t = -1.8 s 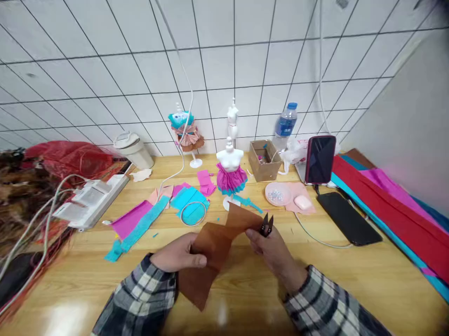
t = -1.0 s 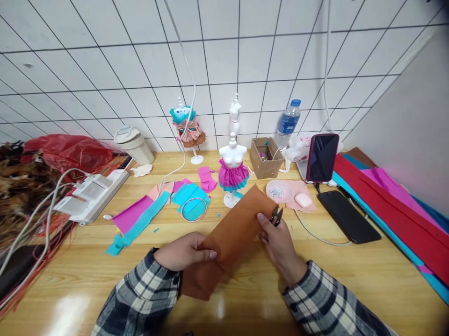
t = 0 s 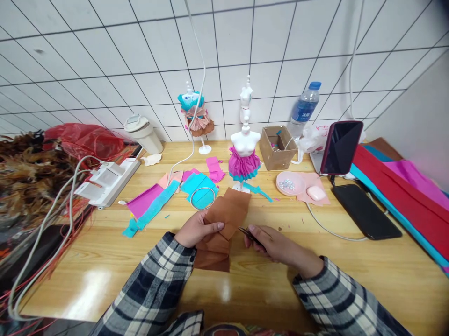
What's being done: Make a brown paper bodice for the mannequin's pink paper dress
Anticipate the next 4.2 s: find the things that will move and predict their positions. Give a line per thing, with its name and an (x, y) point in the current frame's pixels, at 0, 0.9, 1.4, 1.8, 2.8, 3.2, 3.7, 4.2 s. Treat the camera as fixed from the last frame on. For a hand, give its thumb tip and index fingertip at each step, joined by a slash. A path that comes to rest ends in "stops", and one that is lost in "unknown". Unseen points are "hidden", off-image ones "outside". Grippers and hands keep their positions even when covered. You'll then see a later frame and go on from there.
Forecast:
large brown paper sheet: (223, 230) (224, 232) (222, 236) (222, 236) (223, 240) stops
left hand: (225, 227)/(225, 222) (227, 228)/(229, 223) (227, 229)/(229, 223) (228, 230)/(231, 222) (231, 233)/(233, 226) (231, 234)/(233, 226) (233, 236)/(234, 232) (231, 233)/(234, 224)
right hand: (249, 225)/(248, 247) (245, 226)/(249, 244) (244, 228)/(250, 244) (244, 228)/(249, 247) (241, 229)/(247, 245) (242, 227)/(244, 246) (240, 229)/(246, 244) (238, 230)/(243, 240)

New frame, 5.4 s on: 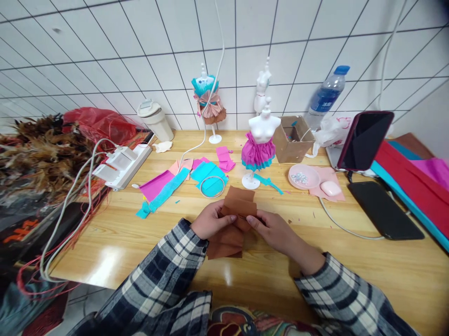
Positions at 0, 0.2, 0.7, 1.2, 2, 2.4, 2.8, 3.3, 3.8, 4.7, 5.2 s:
left hand: (240, 219)/(242, 208) (241, 221)/(242, 207) (244, 223)/(245, 210) (234, 204)/(238, 203) (233, 207)/(234, 211) (235, 211)/(237, 198) (238, 220)/(239, 199) (242, 222)/(242, 202) (235, 220)/(237, 198) (233, 220)/(234, 199) (235, 223)/(236, 202)

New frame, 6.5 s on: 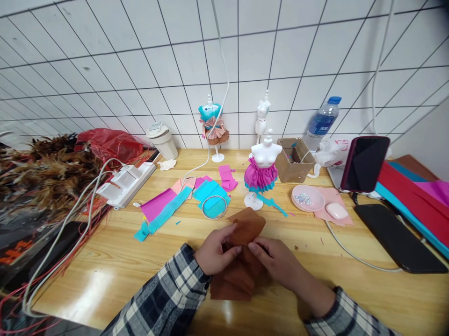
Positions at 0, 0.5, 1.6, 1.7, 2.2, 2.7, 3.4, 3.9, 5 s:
large brown paper sheet: (238, 266) (238, 267) (240, 270) (239, 271) (242, 277) (241, 280) (180, 221) (172, 219) (172, 219)
pink earbud case: (336, 211) (336, 211) (336, 211) (336, 211) (336, 211) (336, 211) (336, 211) hidden (266, 245)
left hand: (239, 249)/(240, 227) (245, 254)/(247, 235) (245, 259)/(250, 232) (243, 258)/(249, 231) (244, 264)/(259, 242) (246, 263)/(257, 245) (171, 202)/(168, 191) (283, 269)/(287, 264) (265, 241)/(271, 254)
right hand: (248, 244)/(252, 258) (247, 247)/(251, 258) (246, 251)/(252, 262) (247, 251)/(254, 263) (244, 254)/(247, 261) (246, 251)/(250, 262) (293, 222)/(294, 229) unknown

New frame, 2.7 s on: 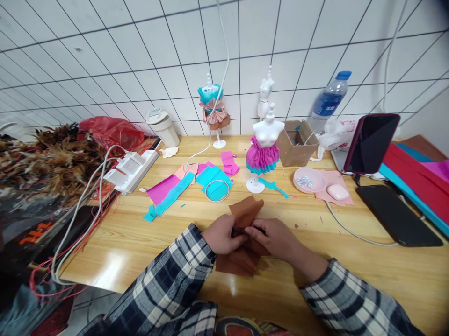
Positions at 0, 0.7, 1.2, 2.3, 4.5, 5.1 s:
large brown paper sheet: (242, 252) (185, 203) (180, 204) stops
pink earbud case: (338, 191) (338, 191) hidden (266, 222) (272, 233) (269, 231)
left hand: (247, 238)/(257, 223) (174, 185)/(171, 175) (281, 241)/(286, 238) (265, 217)/(271, 230) (277, 245)/(277, 236) (271, 236)/(264, 224)
right hand: (247, 229)/(251, 239) (292, 202)/(293, 208) unknown

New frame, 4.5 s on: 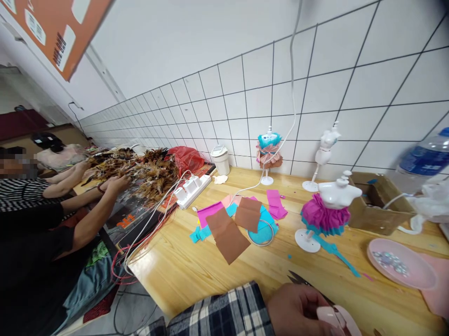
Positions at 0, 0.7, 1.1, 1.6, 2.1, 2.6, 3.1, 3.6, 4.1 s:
small brown paper strip: (248, 214) (248, 214) (248, 214) (248, 214) (249, 211) (298, 256) (304, 292) (312, 288) (310, 285)
black thread snips: (309, 287) (309, 287) (309, 287) (309, 287) (333, 277) (367, 281) stops
pink earbud case: (337, 321) (333, 316) outside outside stops
left hand: outside/(344, 329) (339, 327)/(323, 299) (308, 288)/(302, 274) (263, 235)/(262, 234) (244, 231)/(245, 214) (275, 261)/(289, 266) (269, 275)/(283, 289) (295, 299)/(296, 290) (296, 313)/(298, 295)

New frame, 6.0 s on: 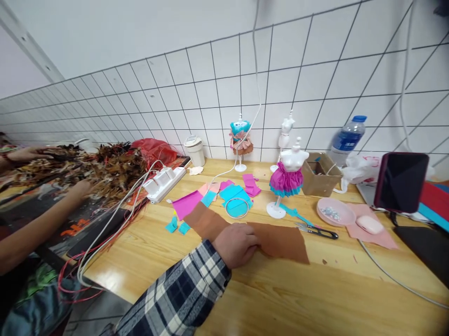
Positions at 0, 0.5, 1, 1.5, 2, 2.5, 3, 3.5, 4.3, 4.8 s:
left hand: (256, 246)/(260, 248) (257, 248)/(263, 250) (251, 236)/(259, 238) (250, 234)/(260, 230) (289, 291)/(280, 248) (291, 293)/(277, 244) (289, 290)/(282, 246) (289, 289)/(288, 250) (289, 286)/(287, 249) (288, 290)/(272, 241)

